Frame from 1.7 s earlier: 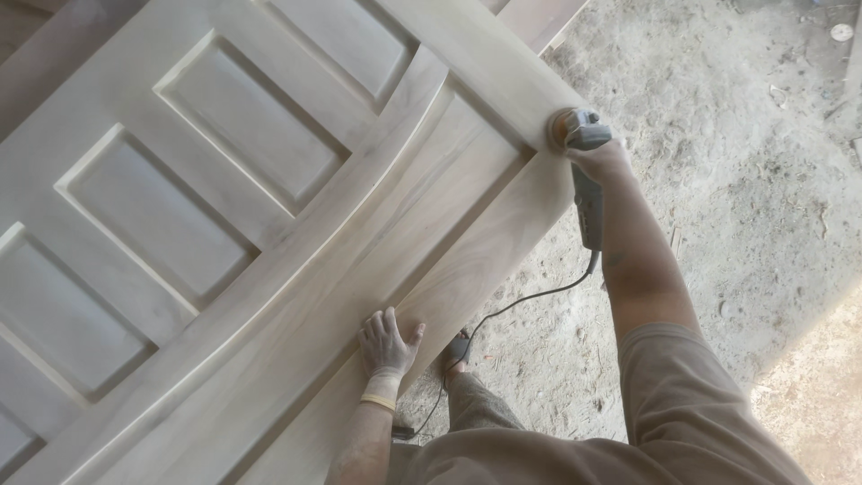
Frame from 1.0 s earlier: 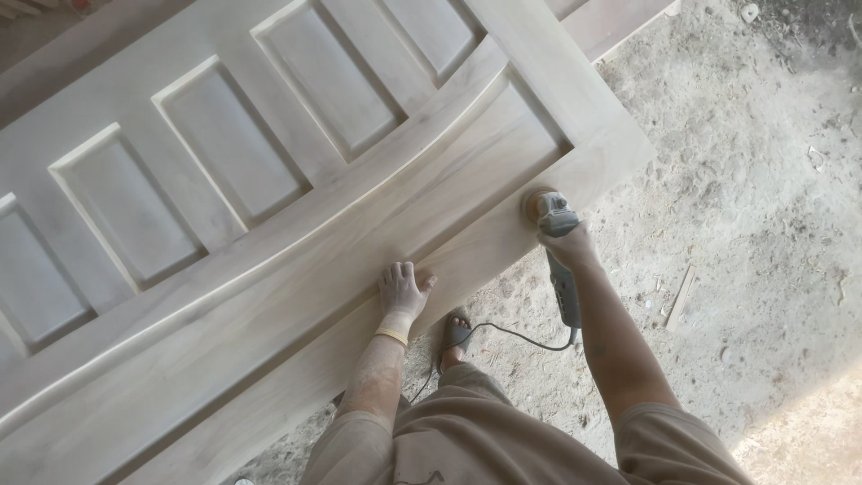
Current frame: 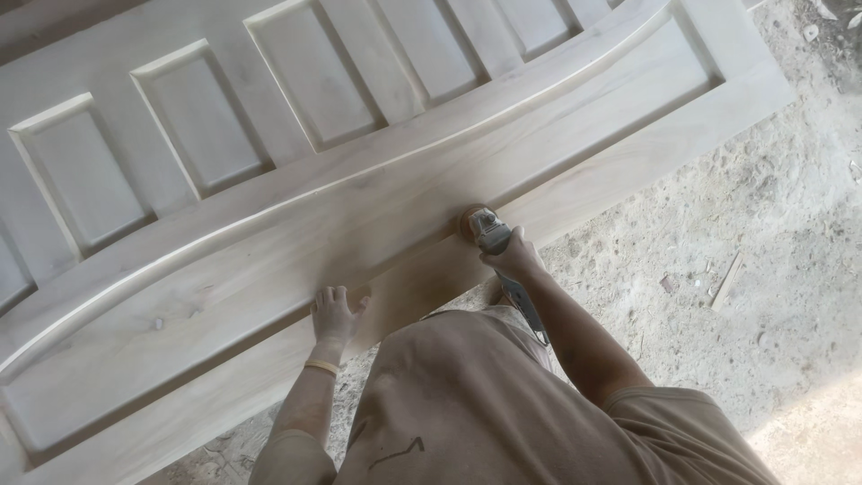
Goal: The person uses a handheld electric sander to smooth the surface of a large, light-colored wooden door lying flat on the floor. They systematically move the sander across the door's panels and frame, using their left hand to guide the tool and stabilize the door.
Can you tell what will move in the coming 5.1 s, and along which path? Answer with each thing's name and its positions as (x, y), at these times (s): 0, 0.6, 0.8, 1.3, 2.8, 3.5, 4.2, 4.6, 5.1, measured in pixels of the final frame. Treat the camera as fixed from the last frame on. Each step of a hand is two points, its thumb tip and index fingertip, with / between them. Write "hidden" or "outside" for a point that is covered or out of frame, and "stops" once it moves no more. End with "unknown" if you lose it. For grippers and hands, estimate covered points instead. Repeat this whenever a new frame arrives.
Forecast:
teal corded electric sander: (501, 263) (484, 213) (445, 183) (397, 175) (58, 41) outside outside outside outside
left hand: (368, 304)/(345, 297) (348, 300)/(345, 304) (307, 302)/(307, 306) (165, 234)/(141, 230) (115, 205)/(73, 191) (119, 218)/(71, 205) (116, 267)/(78, 244) outside outside
right hand: (481, 262)/(510, 243) (466, 204)/(480, 187) (422, 166)/(436, 150) (368, 163)/(382, 142) (5, 40)/outside outside outside outside outside

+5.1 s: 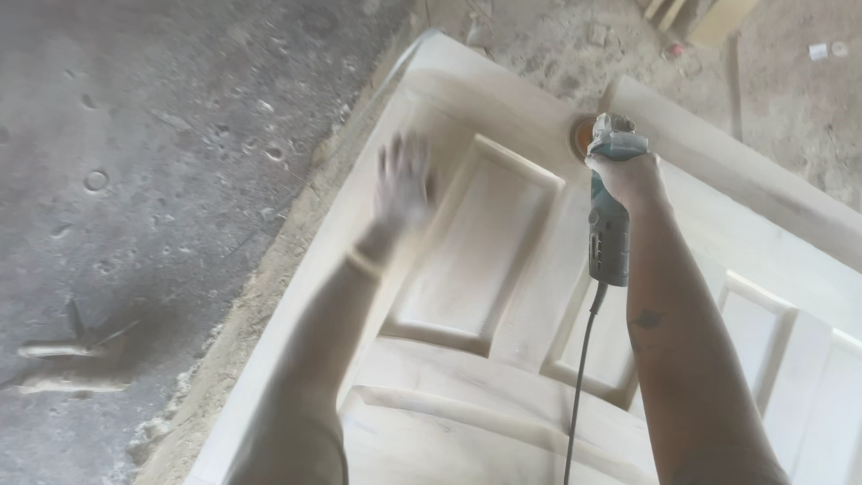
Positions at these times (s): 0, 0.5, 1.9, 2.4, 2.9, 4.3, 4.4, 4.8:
teal corded electric sander: (610, 193) (592, 156) (631, 222) (730, 274) (832, 332) (712, 252) (746, 271) (852, 327)
left hand: (434, 175)/(423, 135) (420, 3)/(406, 15) (456, 241)/(410, 206) (556, 295)/(515, 256) (644, 339)/(608, 294) (653, 332)/(616, 289) (653, 330)/(617, 287) (631, 304)/(594, 270)
right hand: (591, 162)/(630, 164) (565, 131)/(582, 119) (615, 196)/(668, 197) (726, 252)/(762, 256) (839, 306)/outside (705, 237)/(712, 213) (741, 248)/(791, 245) (857, 305)/outside

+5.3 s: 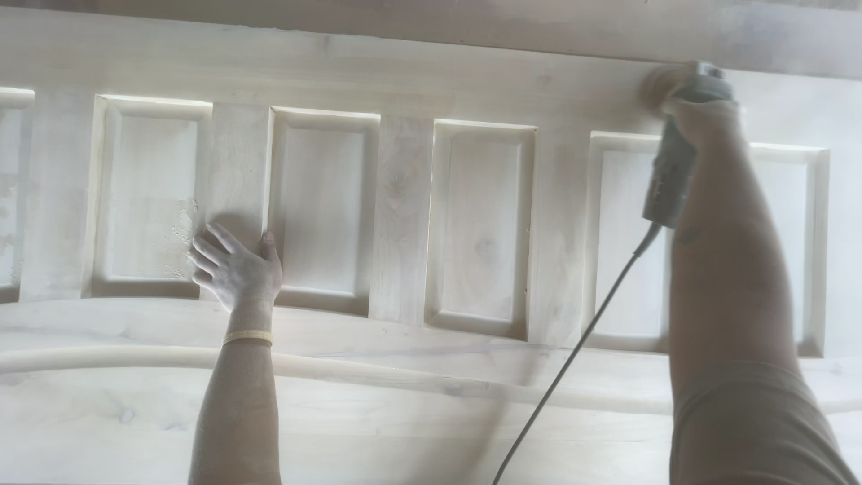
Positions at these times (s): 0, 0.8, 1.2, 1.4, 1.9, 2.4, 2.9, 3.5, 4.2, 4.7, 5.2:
teal corded electric sander: (680, 139) (400, 78) (347, 95) (427, 100) (576, 99) (735, 119) (637, 114) (422, 107) (632, 97) (823, 105) outside
left hand: (268, 232)/(207, 221) (293, 225)/(237, 215) (307, 219)/(252, 206) (312, 221)/(256, 205) (532, 229)/(490, 190) (452, 224)/(408, 203) (445, 217)/(400, 196) (457, 218)/(417, 196) (535, 223)/(479, 194) (522, 229)/(472, 199) (523, 229)/(477, 195)
right hand: (665, 105)/(698, 92) (367, 54)/(426, 34) (322, 78)/(374, 43) (396, 75)/(434, 51) (563, 83)/(616, 62) (719, 87)/(768, 75) (618, 84)/(661, 73) (407, 110)/(448, 84) (614, 85)/(661, 69) (805, 72)/outside outside

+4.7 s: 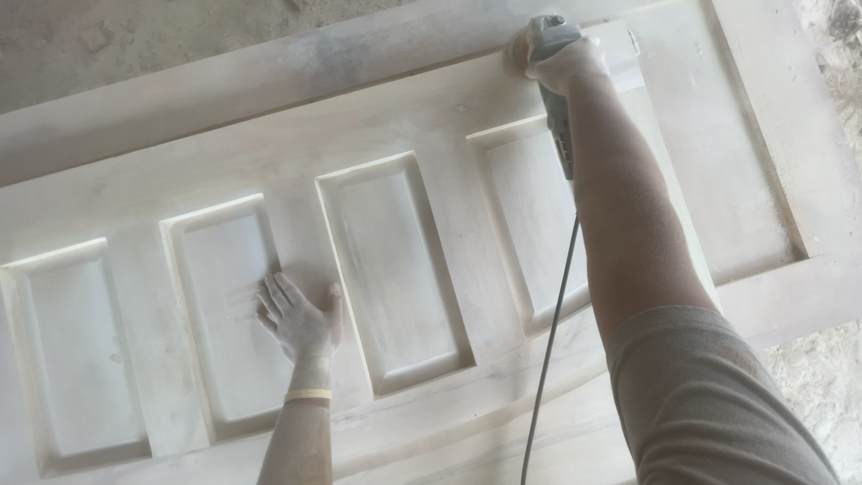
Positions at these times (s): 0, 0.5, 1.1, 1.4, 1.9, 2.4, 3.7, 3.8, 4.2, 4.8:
teal corded electric sander: (555, 89) (653, 95) (448, 117) (438, 114) (593, 114) (563, 117) (531, 112) (537, 109) (585, 94) (458, 123)
left hand: (335, 288)/(272, 275) (337, 285)/(275, 270) (341, 279)/(282, 268) (339, 279)/(280, 268) (341, 280)/(282, 268) (338, 277)/(276, 267) (329, 275)/(267, 267) (328, 275)/(267, 269) (326, 282)/(262, 275) (302, 286)/(233, 279)
right hand: (526, 65)/(584, 50) (630, 73)/(692, 61) (426, 126)/(472, 103) (422, 129)/(460, 100) (565, 84)/(616, 80) (530, 86)/(584, 79) (501, 88)/(546, 73) (508, 77)/(558, 61) (557, 55)/(611, 50) (424, 104)/(490, 69)

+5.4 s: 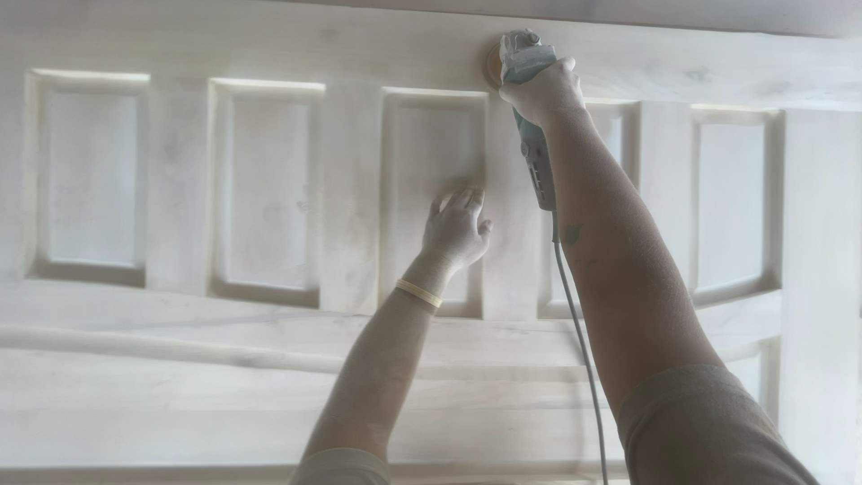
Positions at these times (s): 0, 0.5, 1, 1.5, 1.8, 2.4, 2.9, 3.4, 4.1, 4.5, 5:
teal corded electric sander: (529, 113) (412, 116) (466, 115) (553, 112) (461, 108) (392, 92) (567, 104) (708, 125) outside (776, 97) (570, 84)
left hand: (492, 222)/(479, 185) (415, 230)/(378, 191) (368, 220)/(323, 190) (347, 213)/(301, 183) (352, 203)/(308, 171) (360, 198)/(316, 168) (354, 202)/(309, 171) (354, 202)/(311, 166) (344, 198)/(300, 161) (321, 190)/(278, 149) (375, 184)/(329, 146)
right hand: (508, 94)/(558, 76) (384, 102)/(439, 75) (435, 96)/(493, 70) (526, 72)/(589, 74) (426, 78)/(490, 65) (374, 90)/(418, 61) (544, 79)/(607, 66) (707, 74)/(753, 94) outside (758, 67)/(799, 67) (539, 65)/(608, 38)

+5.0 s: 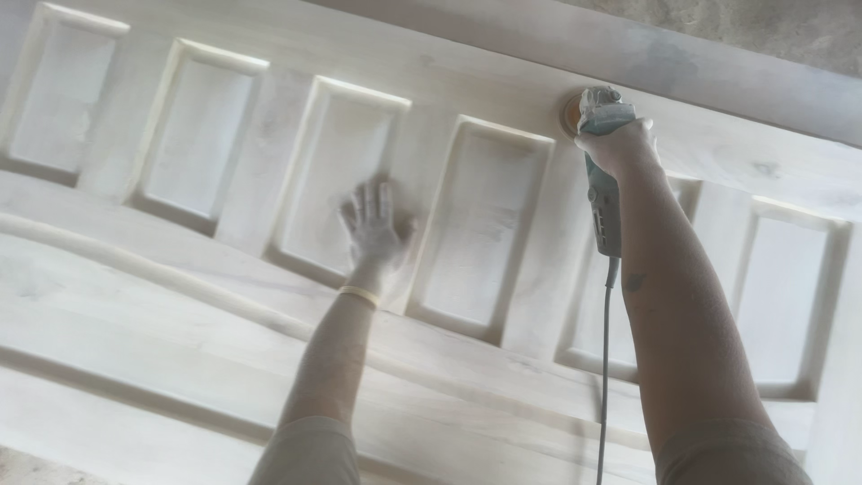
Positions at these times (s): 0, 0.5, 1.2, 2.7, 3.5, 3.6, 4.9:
teal corded electric sander: (603, 164) (574, 149) (406, 92) (495, 175) (252, 96) (217, 70) (234, 90)
left hand: (414, 222)/(381, 181) (434, 216)/(435, 184) (305, 237)/(267, 206) (369, 279)/(338, 247) (84, 268)/(36, 237) (86, 261)/(40, 231) (36, 284)/outside
right hand: (578, 143)/(641, 132) (549, 116)/(615, 104) (395, 97)/(437, 70) (476, 149)/(534, 144) (210, 72)/(276, 42) (173, 57)/(236, 23) (192, 73)/(251, 44)

